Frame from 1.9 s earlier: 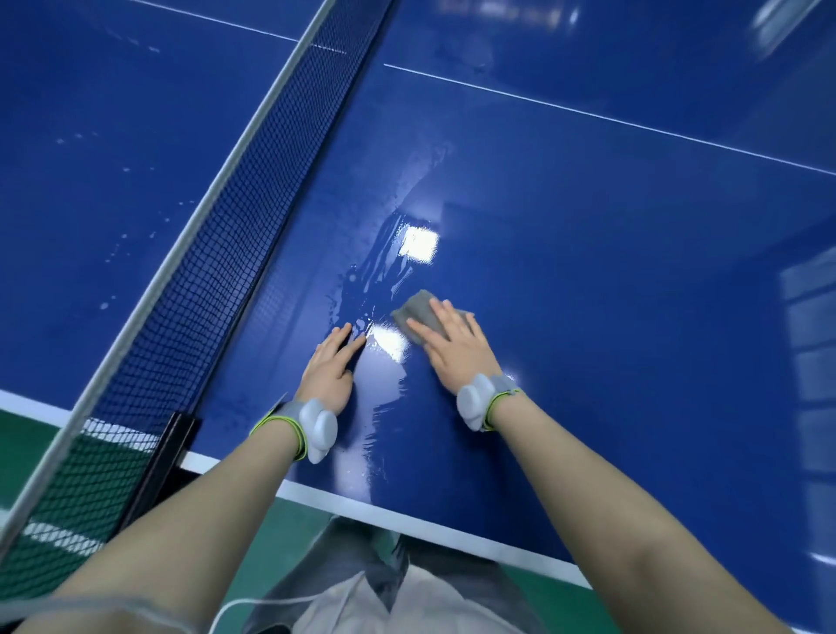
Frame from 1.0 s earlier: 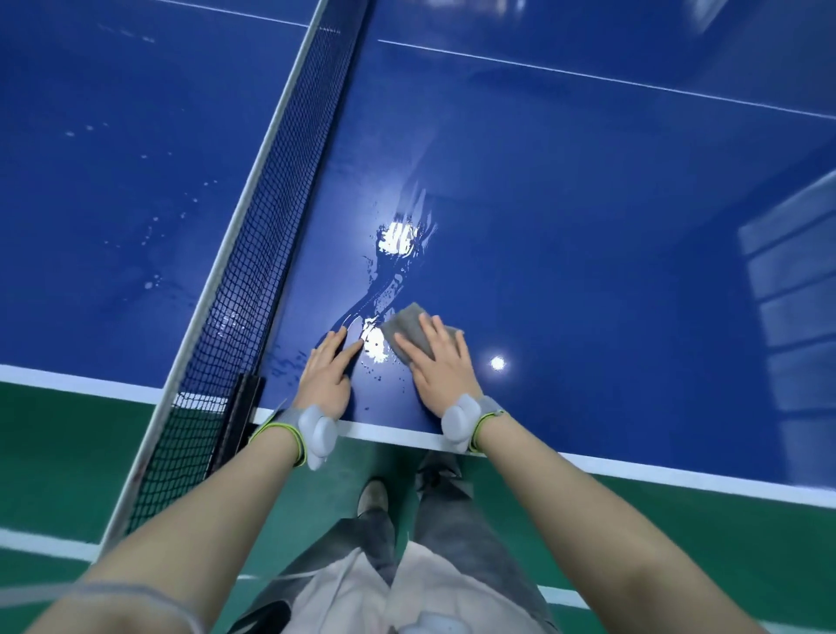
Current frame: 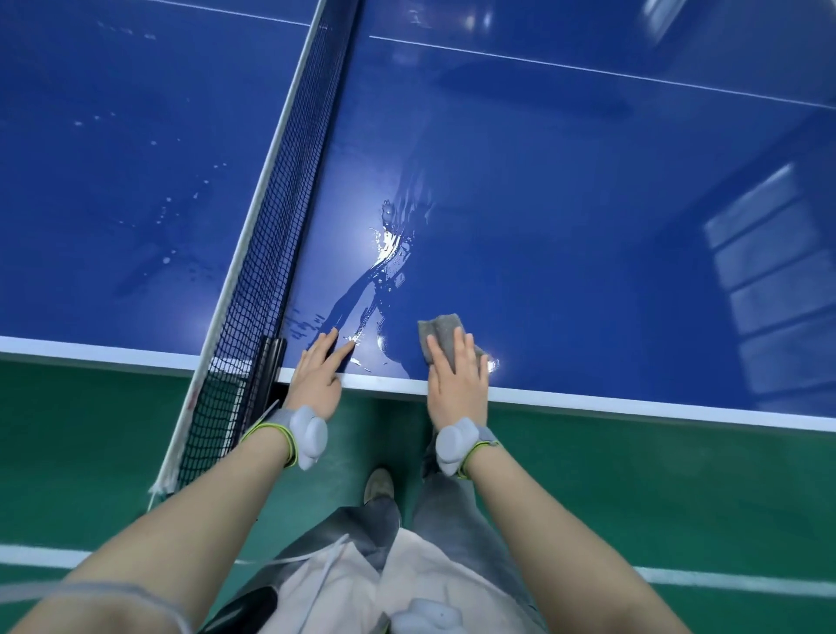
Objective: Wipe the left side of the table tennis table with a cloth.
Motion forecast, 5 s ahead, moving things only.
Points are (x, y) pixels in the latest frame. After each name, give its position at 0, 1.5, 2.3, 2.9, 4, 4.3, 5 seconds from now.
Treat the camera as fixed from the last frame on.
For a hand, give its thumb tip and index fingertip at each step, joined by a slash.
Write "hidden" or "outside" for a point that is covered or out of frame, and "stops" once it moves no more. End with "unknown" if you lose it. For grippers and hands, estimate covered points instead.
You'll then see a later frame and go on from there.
gray cleaning cloth: (448, 344) (340, 332) (344, 325) (345, 302) (350, 261) (399, 258) (403, 241)
left hand: (327, 372)/(346, 334) (310, 373)/(313, 342) (349, 335)/(329, 297) (366, 310)/(332, 279) (368, 263)/(345, 243) (422, 268)/(404, 240) (421, 249)/(409, 221)
right hand: (435, 372)/(427, 355) (346, 353)/(328, 330) (377, 322)/(353, 325) (440, 294)/(421, 292) (455, 288)/(433, 269) (454, 296)/(434, 279) (436, 266)/(432, 258)

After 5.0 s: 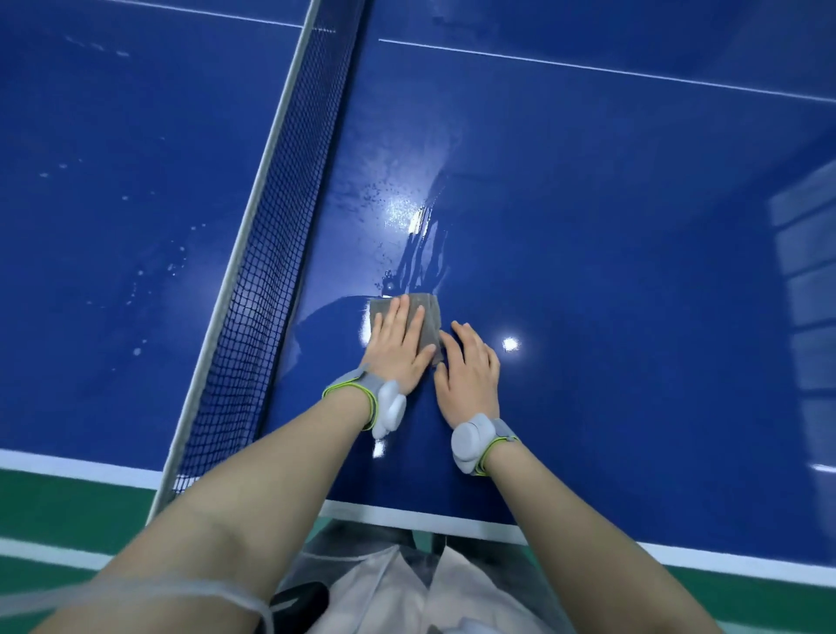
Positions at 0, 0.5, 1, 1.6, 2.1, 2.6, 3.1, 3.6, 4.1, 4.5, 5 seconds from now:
gray cleaning cloth: (405, 327) (401, 298) (368, 267) (358, 226) (398, 212) (419, 191) (395, 152) (406, 120) (376, 84) (453, 92) (445, 129)
left hand: (426, 340)/(414, 300) (420, 310)/(408, 270) (384, 278)/(370, 242) (372, 238)/(353, 202) (413, 221)/(397, 187) (434, 201)/(428, 168) (414, 160)/(392, 130) (420, 129)/(407, 98) (392, 92)/(378, 68) (456, 97)/(461, 70) (449, 138)/(457, 116)
right hand: (443, 364)/(440, 344) (444, 355)/(441, 329) (446, 344)/(442, 307) (436, 317)/(442, 285) (432, 273)/(454, 243) (443, 213)/(454, 190) (440, 188)/(450, 172) (449, 163)/(463, 136) (466, 142)/(480, 110) (469, 142)/(481, 106) (478, 155)/(473, 126)

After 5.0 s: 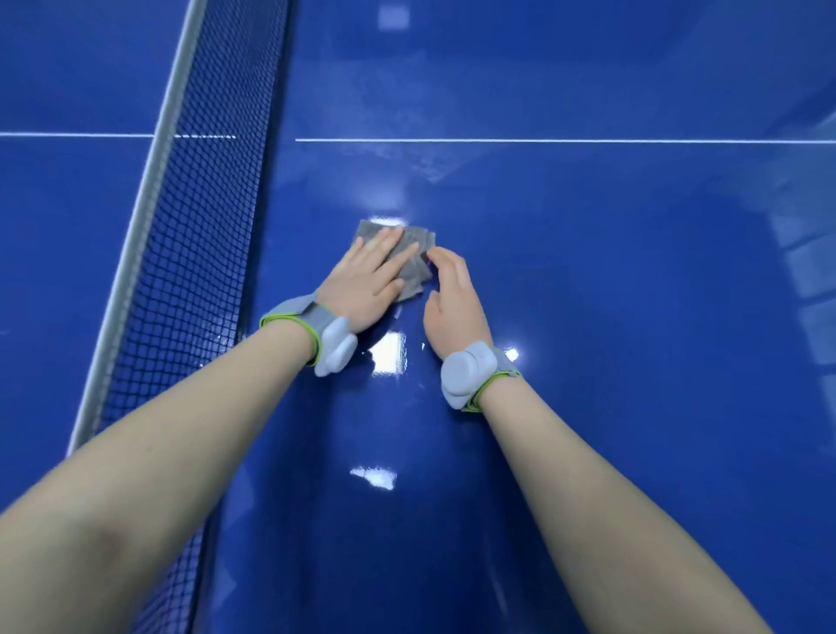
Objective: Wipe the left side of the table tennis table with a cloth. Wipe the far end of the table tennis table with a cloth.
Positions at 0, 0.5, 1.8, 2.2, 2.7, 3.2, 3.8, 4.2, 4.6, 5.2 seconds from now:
gray cleaning cloth: (395, 258) (374, 371) outside outside outside hidden hidden hidden hidden outside
left hand: (401, 274)/(408, 235) (390, 389)/(389, 336) outside/(318, 620) outside outside unknown
right hand: (445, 296)/(432, 253) (452, 430)/(436, 378) outside outside outside outside unknown

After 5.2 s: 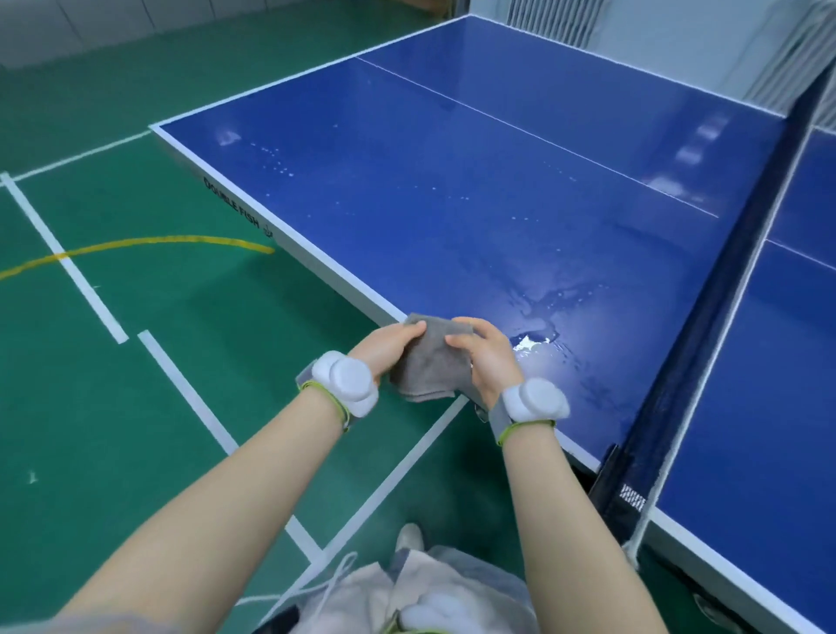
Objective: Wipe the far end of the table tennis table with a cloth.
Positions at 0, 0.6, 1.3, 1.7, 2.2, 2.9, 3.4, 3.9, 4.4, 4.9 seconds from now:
gray cleaning cloth: (434, 359) (563, 397) (591, 429) (594, 417) (567, 364) (626, 391) (640, 369) (642, 351) (643, 326) (638, 311)
left hand: (425, 323)/(432, 330) (553, 369)/(551, 350) (513, 314)/(518, 307) (504, 308)/(509, 313) (494, 288)/(508, 291) (499, 288)/(512, 290) (509, 290)/(523, 279) (524, 284)/(529, 266) (530, 277)/(538, 263) (553, 268)/(559, 253)
right hand: (445, 341)/(448, 325) (583, 408)/(606, 404) (577, 403)/(609, 400) (578, 396)/(606, 388) (552, 357)/(568, 341) (611, 373)/(644, 377) (625, 354)/(655, 354) (623, 337)/(651, 337) (626, 316)/(642, 308) (622, 301)/(635, 297)

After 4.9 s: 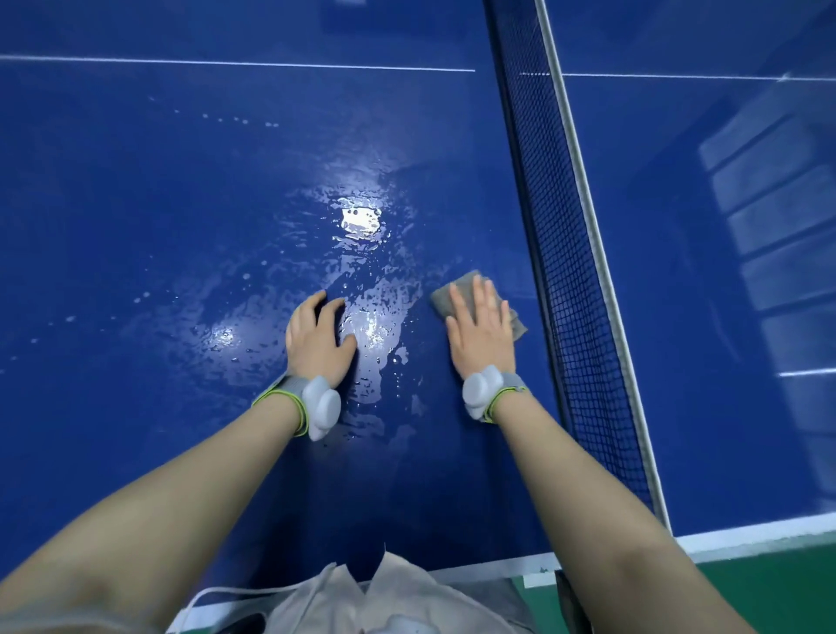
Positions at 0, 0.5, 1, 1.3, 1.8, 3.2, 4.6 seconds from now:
gray cleaning cloth: (475, 309) (468, 286) (460, 265) (496, 250) (492, 215) (473, 139) (390, 118)
left hand: (346, 331)/(336, 295) (343, 298)/(333, 263) (348, 275)/(338, 249) (357, 250)/(339, 223) (358, 237)/(341, 217) (350, 204)/(335, 195) (346, 206)/(335, 195)
right hand: (453, 314)/(458, 284) (441, 297)/(439, 271) (430, 276)/(428, 252) (465, 245)/(478, 216) (460, 212)/(478, 181) (452, 149)/(458, 118) (369, 130)/(364, 98)

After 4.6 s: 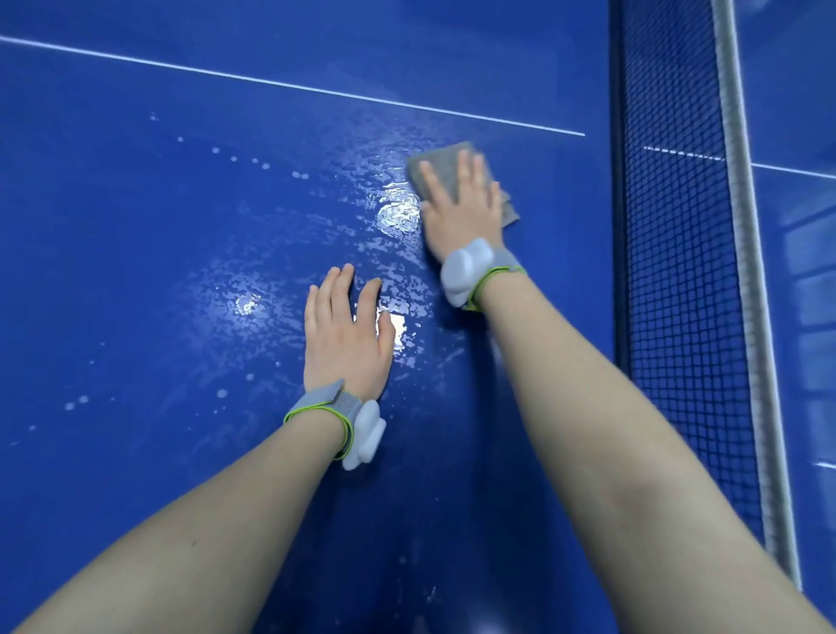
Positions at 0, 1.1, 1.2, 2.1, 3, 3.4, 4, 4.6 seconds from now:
gray cleaning cloth: (460, 188) (419, 318) (412, 334) (450, 448) (383, 586) outside outside outside
left hand: (378, 310)/(367, 285) (322, 389)/(322, 348) (315, 404)/(317, 360) (270, 509)/(277, 454) (224, 607)/(237, 545) outside/(218, 584) outside/(198, 630) outside
right hand: (428, 201)/(430, 156) (387, 337)/(382, 291) (384, 358)/(372, 314) (410, 450)/(417, 401) (354, 627)/(355, 563) outside/(300, 626) outside outside

